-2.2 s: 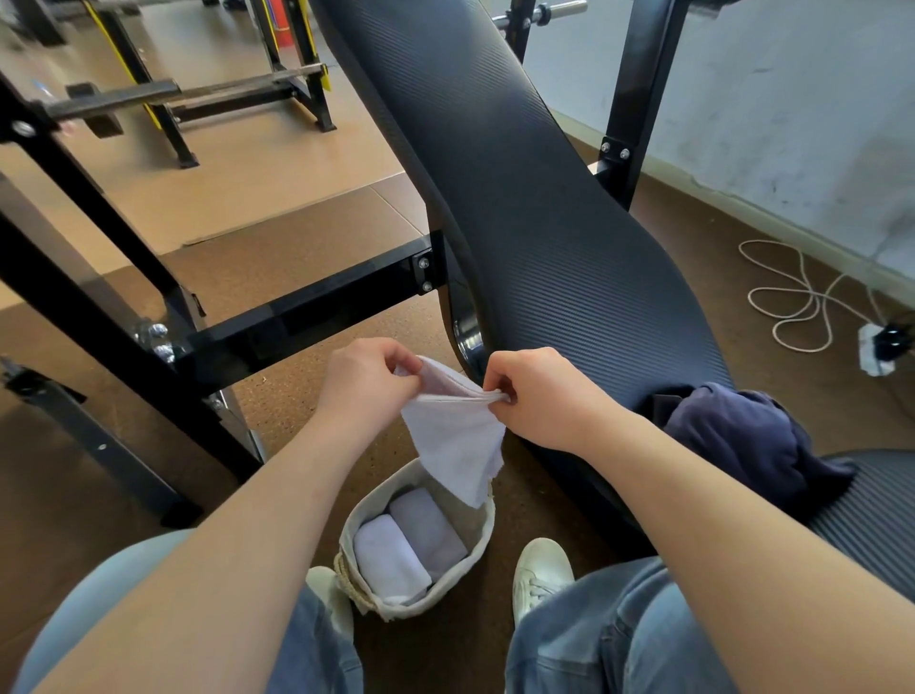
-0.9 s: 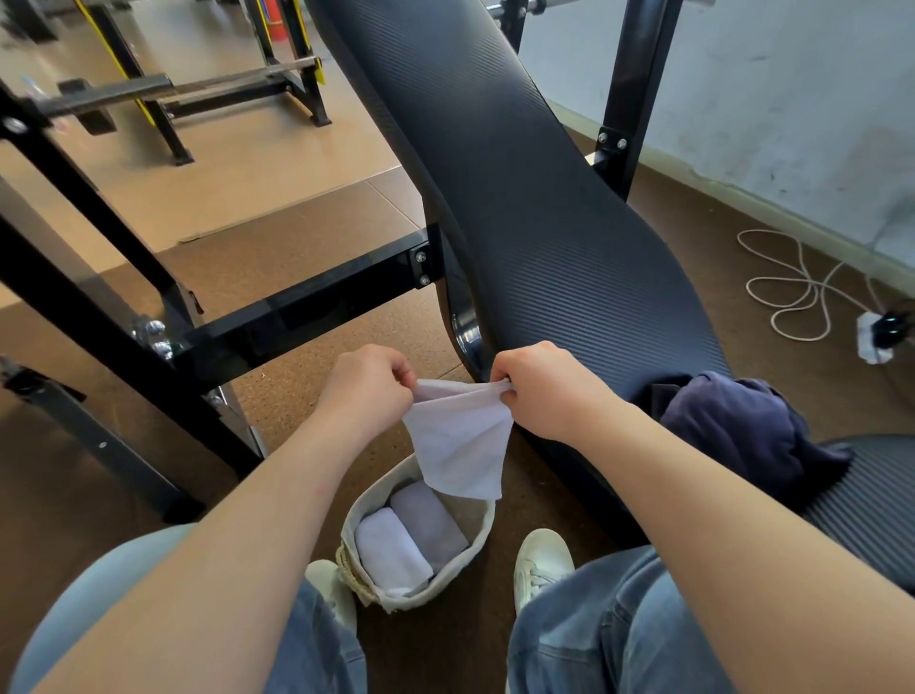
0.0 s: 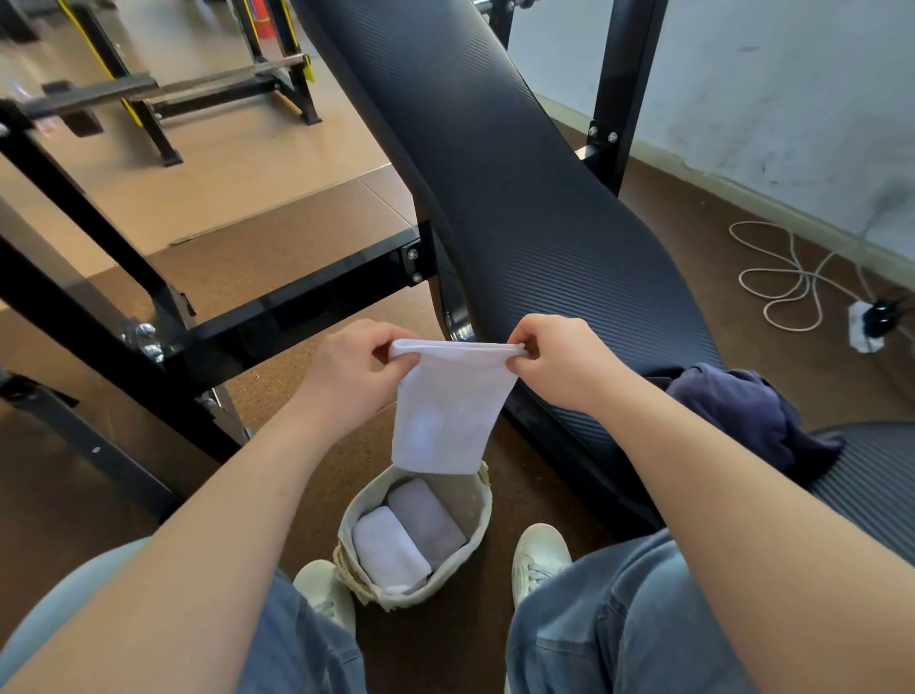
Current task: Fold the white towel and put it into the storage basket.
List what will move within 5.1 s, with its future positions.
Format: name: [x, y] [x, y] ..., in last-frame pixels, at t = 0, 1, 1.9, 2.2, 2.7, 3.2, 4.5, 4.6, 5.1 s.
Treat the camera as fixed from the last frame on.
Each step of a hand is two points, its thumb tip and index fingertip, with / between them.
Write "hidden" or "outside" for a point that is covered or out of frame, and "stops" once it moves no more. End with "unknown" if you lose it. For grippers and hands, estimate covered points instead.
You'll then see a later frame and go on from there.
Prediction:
white towel: [448, 403] [454, 374] [450, 395] [449, 393] [454, 372] [451, 355] [432, 334] [429, 334] [437, 339]
left hand: [414, 348]/[416, 328] [423, 383]/[425, 332] [409, 321]/[391, 302] [396, 319]/[401, 321] [443, 384]/[409, 288] [417, 336]/[384, 275] [381, 321]/[357, 297] [381, 320]/[357, 296] [391, 320]/[368, 292]
right hand: [513, 348]/[508, 348] [490, 366]/[481, 325] [495, 321]/[503, 312] [483, 337]/[484, 316] [480, 381]/[476, 291] [491, 332]/[502, 279] [516, 348]/[488, 352] [506, 369]/[481, 359] [488, 355]/[471, 354]

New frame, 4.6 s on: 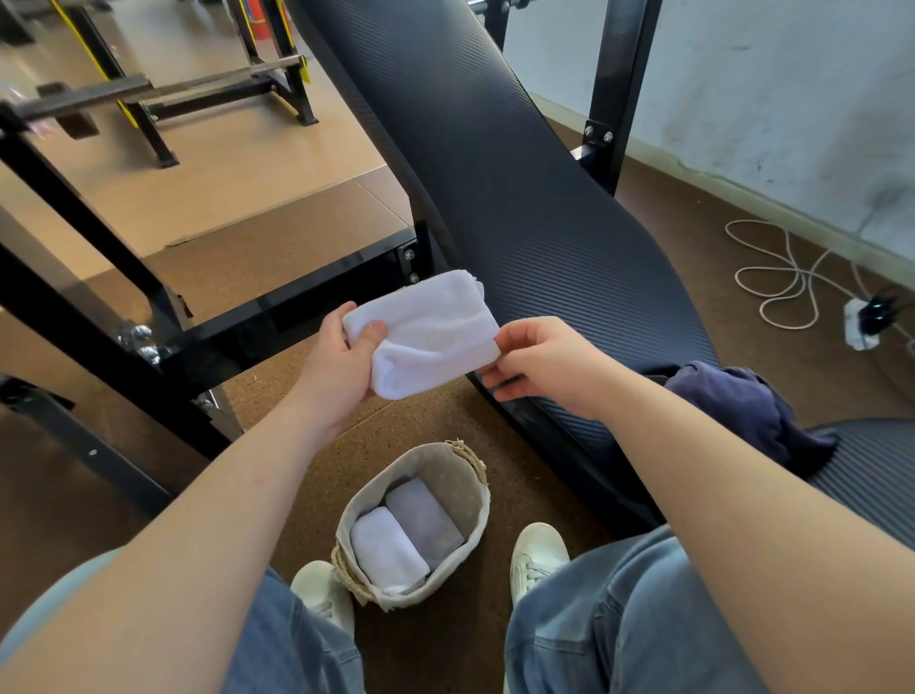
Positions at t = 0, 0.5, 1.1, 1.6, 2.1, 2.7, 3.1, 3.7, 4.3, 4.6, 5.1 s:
white towel: [425, 333] [433, 339] [433, 340] [447, 342] [450, 341] [402, 384] [419, 400] [424, 461] [445, 497] [440, 492] [441, 507]
left hand: [376, 320]/[352, 297] [387, 320]/[364, 292] [396, 320]/[366, 278] [439, 389]/[419, 319] [405, 364]/[382, 322] [411, 387]/[396, 364] [396, 376]/[393, 375] [413, 420]/[408, 418] [424, 519]/[422, 496] [424, 548]/[433, 510] [422, 553]/[427, 521]
right hand: [501, 368]/[476, 358] [483, 354]/[467, 353] [485, 311]/[488, 332] [481, 338]/[502, 283] [476, 359]/[496, 332] [406, 396]/[417, 347] [412, 435]/[412, 364] [408, 445]/[416, 424] [441, 481]/[432, 441] [435, 486]/[421, 450] [435, 492]/[431, 456]

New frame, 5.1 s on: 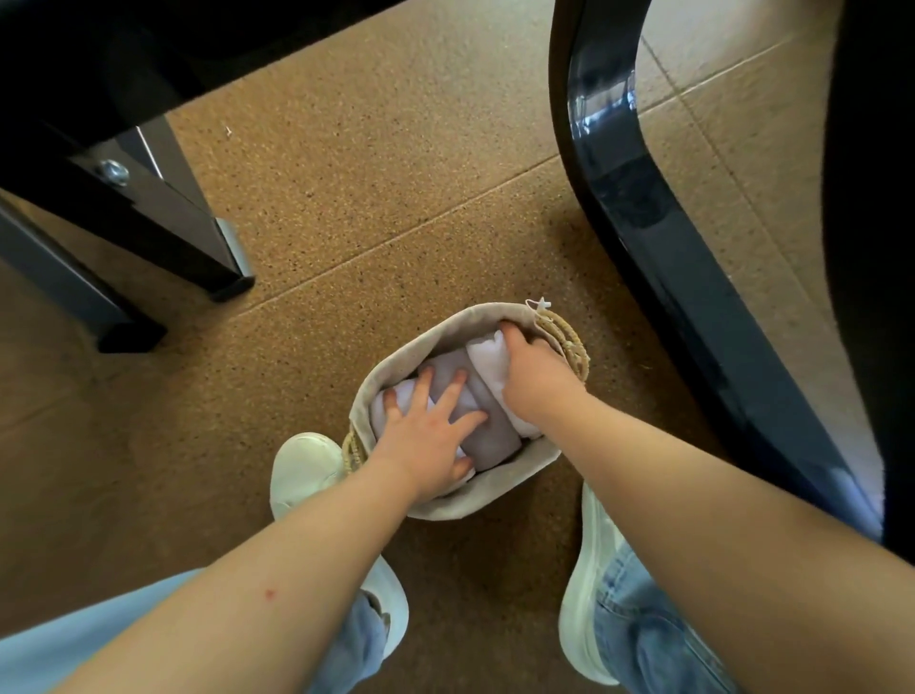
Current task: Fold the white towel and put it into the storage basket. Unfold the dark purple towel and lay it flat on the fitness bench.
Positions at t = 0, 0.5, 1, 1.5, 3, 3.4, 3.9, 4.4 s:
left hand: [477, 456]/[486, 408] [480, 452]/[483, 403] [483, 452]/[481, 399] [469, 461]/[464, 384] [782, 456]/[850, 287] outside outside outside
right hand: [506, 374]/[503, 317] [488, 406]/[494, 324] [481, 414]/[483, 340] [465, 457]/[448, 374] outside unknown

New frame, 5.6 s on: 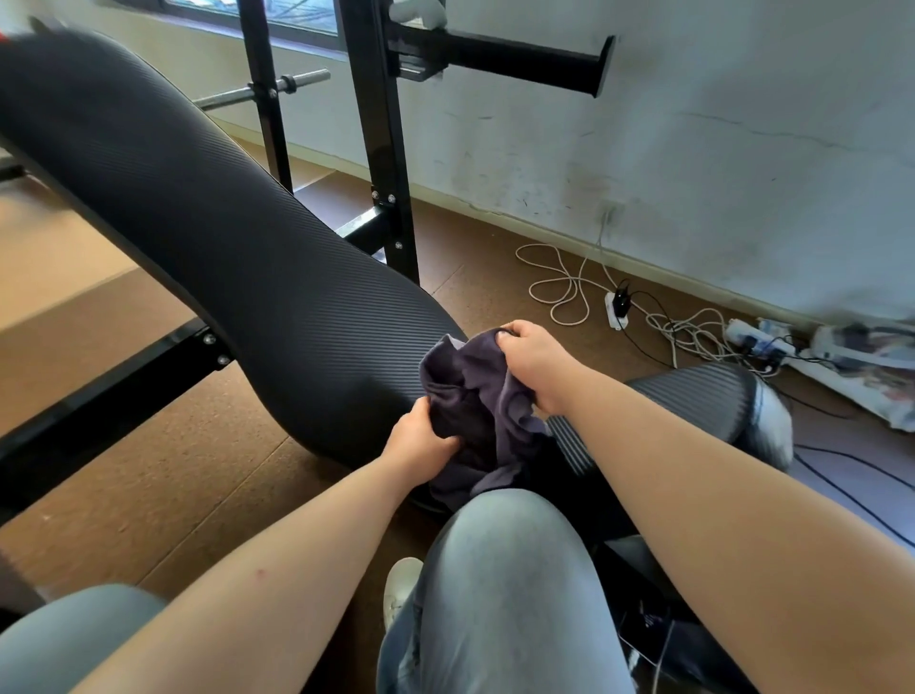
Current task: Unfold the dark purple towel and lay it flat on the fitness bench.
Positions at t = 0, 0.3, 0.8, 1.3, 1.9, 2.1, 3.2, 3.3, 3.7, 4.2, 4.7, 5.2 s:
dark purple towel: [472, 415] [454, 427] [456, 417] [452, 414] [455, 398] [462, 386] [629, 371] [625, 366] [523, 341] [382, 383] [316, 395] [363, 383]
second dark purple towel: [526, 422] [541, 439] [514, 420] [513, 399] [531, 402] [532, 390] [675, 474] stops
left hand: [460, 436]/[440, 402] [424, 411]/[436, 386] [476, 399]/[450, 365] [423, 404]/[401, 352] [449, 402]/[436, 401] [458, 385]/[451, 380] [688, 305]/[663, 306] [663, 293]/[650, 300] [534, 263]/[531, 272] [335, 273]/[349, 286] [248, 284]/[300, 297] [267, 270]/[300, 284]
right hand: [497, 332]/[487, 342] [477, 417]/[490, 402] [461, 349]/[460, 367] [500, 320]/[495, 316] [514, 329]/[501, 320] [512, 302]/[496, 290] [820, 346]/[799, 331] [762, 333]/[743, 314] [564, 344]/[540, 301] [428, 301]/[415, 293] [351, 390]/[319, 343] [330, 319]/[332, 313]

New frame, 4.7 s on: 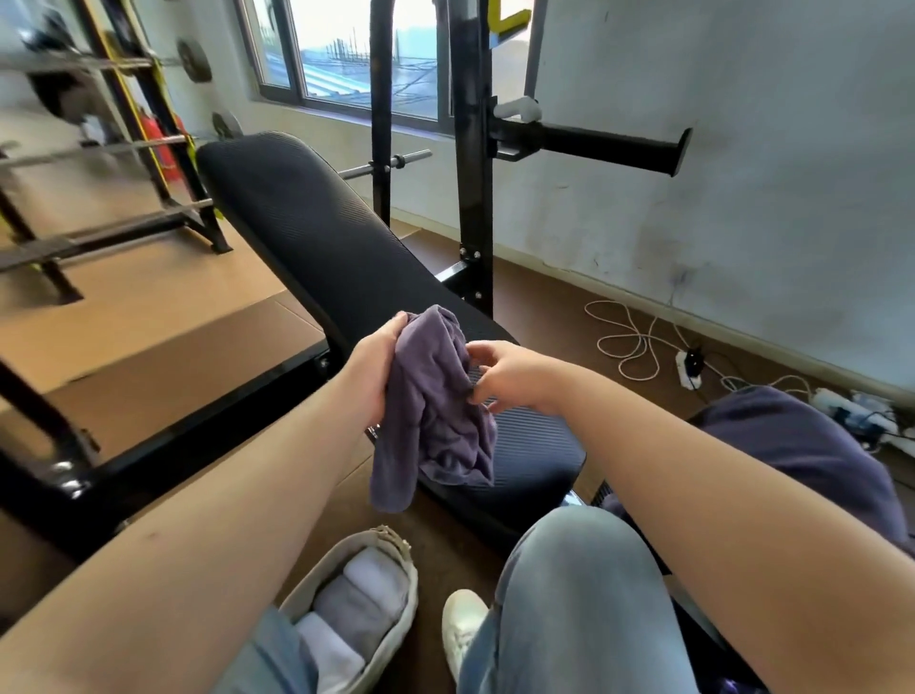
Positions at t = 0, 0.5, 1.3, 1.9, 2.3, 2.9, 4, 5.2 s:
dark purple towel: [432, 408] [472, 401] [455, 423] [446, 434] [441, 414] [462, 440] [454, 374] [432, 330]
left hand: [401, 315]/[431, 328] [420, 306]/[436, 318] [456, 353]/[445, 325] [434, 337]/[446, 347] [376, 335]/[399, 309] [402, 308]/[391, 296] [256, 164]/[269, 148] [267, 189]/[269, 187]
right hand: [468, 402]/[444, 365] [458, 346]/[459, 342] [460, 343]/[451, 334] [459, 395]/[419, 335] [485, 365]/[463, 340] [489, 371]/[483, 359] [629, 163]/[619, 161] [420, 179]/[436, 144]

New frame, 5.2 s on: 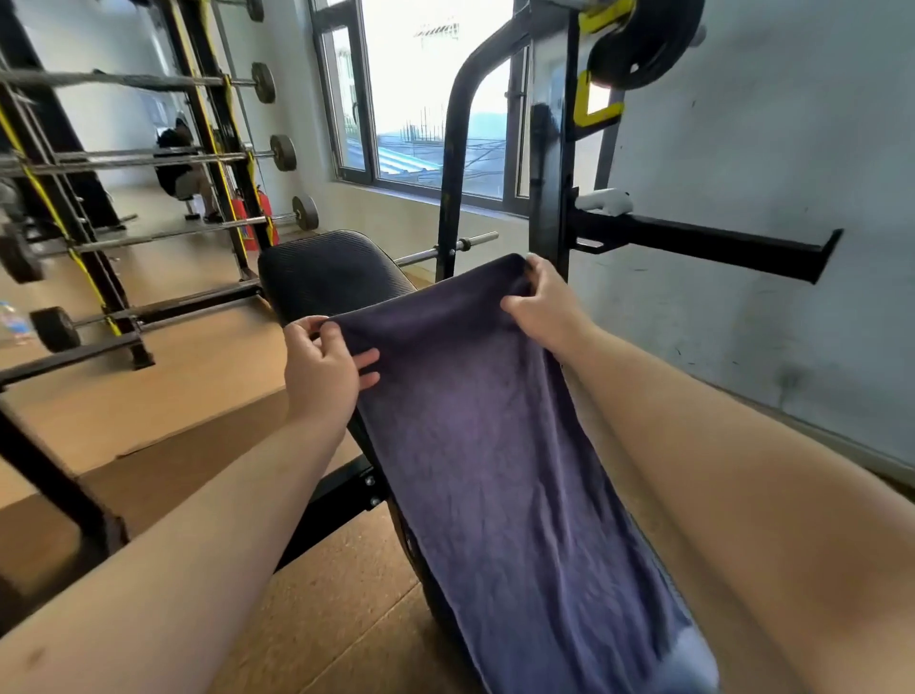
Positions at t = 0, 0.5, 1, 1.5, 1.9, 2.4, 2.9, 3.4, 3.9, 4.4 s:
dark purple towel: [508, 486] [463, 431] [437, 420] [442, 425] [444, 446] [444, 446] [444, 446] [439, 455] [443, 453] [434, 428]
left hand: [321, 322]/[323, 318] [276, 306]/[273, 306] [271, 307]/[263, 303] [284, 316]/[281, 300] [309, 337]/[298, 314] [405, 410]/[406, 377] [478, 538]/[488, 506] outside/[522, 651] [506, 647]/[513, 648] [455, 537]/[461, 532]
right hand: [504, 302]/[523, 259] [439, 297]/[450, 264] [421, 293]/[429, 278] [404, 299]/[420, 282] [431, 312]/[446, 291] [499, 372]/[511, 343] [568, 497]/[572, 468] [616, 534]/[597, 522] [625, 545]/[614, 535] [613, 467]/[609, 445]

